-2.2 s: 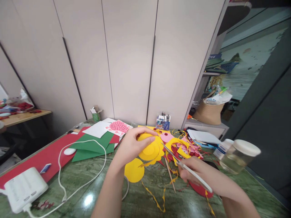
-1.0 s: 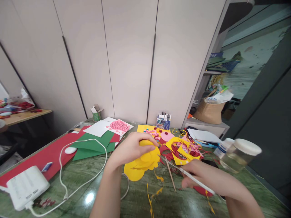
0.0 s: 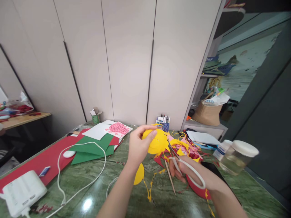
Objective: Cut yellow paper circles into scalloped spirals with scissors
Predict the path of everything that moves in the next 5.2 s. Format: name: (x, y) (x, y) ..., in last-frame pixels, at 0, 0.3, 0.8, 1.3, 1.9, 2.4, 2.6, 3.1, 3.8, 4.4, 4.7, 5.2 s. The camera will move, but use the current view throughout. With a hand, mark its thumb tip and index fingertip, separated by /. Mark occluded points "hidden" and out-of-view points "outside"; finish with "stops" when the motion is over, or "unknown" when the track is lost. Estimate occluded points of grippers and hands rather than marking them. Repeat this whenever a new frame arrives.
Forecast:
white-handled scissors: (180, 162) (181, 162) (181, 162) (180, 162) (180, 161) (181, 162) (180, 163) (183, 171) (183, 173) (184, 179) stops
yellow scalloped paper spiral: (156, 142) (160, 144) (162, 145) (163, 144) (161, 145) (157, 146) (154, 149) (149, 157) (149, 160) (145, 168) stops
left hand: (156, 131)/(157, 130) (161, 134)/(161, 132) (162, 134)/(162, 133) (161, 134)/(161, 132) (161, 134)/(161, 132) (156, 135)/(160, 133) (155, 139)/(159, 138) (153, 147)/(159, 147) (154, 149)/(160, 151) (155, 158)/(161, 163) (154, 160)/(160, 163) (154, 158)/(160, 160)
right hand: (179, 163)/(174, 178) (179, 162)/(173, 176) (177, 159)/(173, 174) (176, 159)/(173, 174) (177, 162)/(177, 177) (178, 166)/(180, 179) (177, 168)/(183, 181) (178, 179)/(187, 186) (178, 181)/(184, 188) (182, 188)/(184, 196) (181, 190)/(184, 198) (182, 189)/(183, 196)

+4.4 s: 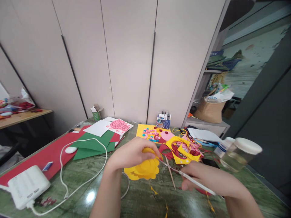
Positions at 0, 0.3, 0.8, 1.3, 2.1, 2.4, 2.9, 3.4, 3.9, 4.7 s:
white-handled scissors: (186, 176) (186, 176) (185, 175) (183, 168) (183, 167) (207, 140) (209, 138) (221, 138) (200, 152) (188, 156)
yellow scalloped paper spiral: (146, 165) (146, 165) (145, 163) (148, 150) (146, 130) (173, 143) (181, 150) (175, 137) (158, 124) (158, 130)
left hand: (156, 155)/(162, 160) (156, 157)/(161, 160) (156, 155)/(162, 156) (153, 142)/(159, 141) (146, 121)/(143, 118) (172, 135)/(172, 132) (182, 143)/(182, 137) (167, 134)/(169, 129) (154, 122)/(152, 122) (155, 123)/(156, 125)
right hand: (184, 185)/(185, 192) (182, 187)/(186, 194) (184, 185)/(184, 192) (177, 175)/(186, 182) (178, 172)/(173, 182) (189, 145)/(185, 142) (186, 144)/(190, 146) (195, 139)/(197, 143) (200, 156)/(180, 158) (184, 159)/(184, 173)

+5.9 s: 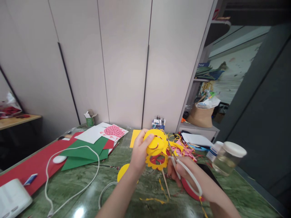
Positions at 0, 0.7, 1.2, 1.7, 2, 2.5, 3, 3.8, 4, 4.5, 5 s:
white-handled scissors: (177, 162) (178, 164) (177, 163) (175, 163) (174, 162) (175, 163) (175, 164) (177, 169) (178, 171) (181, 178) (180, 182)
yellow scalloped paper spiral: (156, 143) (158, 146) (157, 146) (156, 145) (156, 145) (154, 147) (151, 148) (149, 156) (148, 158) (145, 165) (142, 170)
left hand: (154, 134)/(153, 138) (157, 136)/(156, 140) (157, 136)/(156, 141) (155, 135)/(155, 141) (154, 136)/(155, 141) (153, 137)/(152, 143) (151, 138)/(149, 144) (152, 146)/(150, 150) (152, 149)/(153, 152) (150, 156)/(146, 161) (148, 161)/(143, 164)
right hand: (175, 166)/(176, 180) (174, 165)/(170, 176) (172, 162)/(169, 175) (169, 161)/(171, 177) (169, 163)/(172, 177) (170, 165)/(174, 179) (170, 169)/(177, 181) (171, 173)/(183, 183) (173, 176)/(184, 186) (176, 186)/(183, 193) (177, 193)/(182, 198)

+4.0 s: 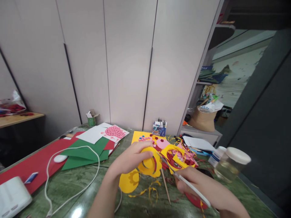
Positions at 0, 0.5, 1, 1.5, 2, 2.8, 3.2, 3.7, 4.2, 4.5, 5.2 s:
white-handled scissors: (180, 177) (182, 183) (181, 188) (180, 190) (179, 185) (180, 175) (186, 153) (190, 162) (194, 172) (194, 174) (203, 171)
yellow scalloped paper spiral: (150, 162) (146, 169) (143, 174) (141, 176) (143, 171) (151, 157) (171, 171) (178, 171) (181, 175) (182, 177) (169, 192)
green paper sheets: (85, 154) (85, 154) (85, 154) (85, 154) (85, 154) (85, 154) (85, 154) (85, 154) (93, 149) (96, 147) (96, 148)
left hand: (153, 152)/(154, 156) (152, 160)/(148, 165) (149, 165)/(144, 168) (147, 168)/(147, 174) (149, 163)/(144, 167) (155, 145)/(151, 153) (171, 160)/(170, 164) (107, 161)/(108, 156) unknown
right hand: (174, 182)/(185, 192) (177, 192)/(184, 200) (178, 199)/(183, 205) (176, 205)/(180, 207) (176, 198)/(182, 203) (175, 180)/(179, 193) (172, 157)/(178, 160) (178, 168)/(186, 167) (181, 173)/(189, 174) (182, 176)/(190, 176) unknown

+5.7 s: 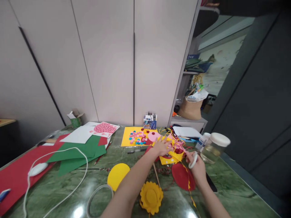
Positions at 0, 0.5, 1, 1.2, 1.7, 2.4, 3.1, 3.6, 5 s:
white-handled scissors: (195, 157) (195, 157) (193, 158) (194, 158) (190, 159) (191, 159) (184, 161) (172, 182) (175, 192)
white paper with pink petal design: (105, 128) (105, 128) (105, 128) (105, 128) (104, 129) (100, 125) (97, 131) stops
pile of yellow, red and pink paper scraps: (171, 151) (167, 158) stops
left hand: (174, 150)/(172, 142) (170, 170)/(170, 160) (159, 168)/(161, 156) (130, 140)/(131, 133) (112, 136)/(111, 133) (98, 131)/(102, 126) (118, 135)/(120, 130) (129, 173)/(132, 162) unknown
right hand: (187, 152)/(188, 158) (186, 152)/(188, 159) (184, 152)/(187, 160) (183, 153)/(187, 160) (179, 155)/(183, 163) (180, 154)/(184, 162) (175, 162)/(178, 161) (174, 180)/(173, 180) (172, 133)/(173, 131)

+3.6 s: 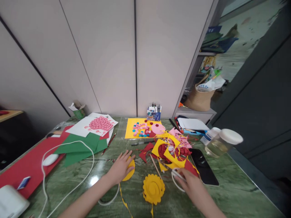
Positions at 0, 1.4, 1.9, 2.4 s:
white-handled scissors: (175, 174) (177, 183) stops
right hand: (177, 176)/(177, 174) (177, 127)/(178, 124) (175, 132)/(175, 127) (176, 142)/(174, 135)

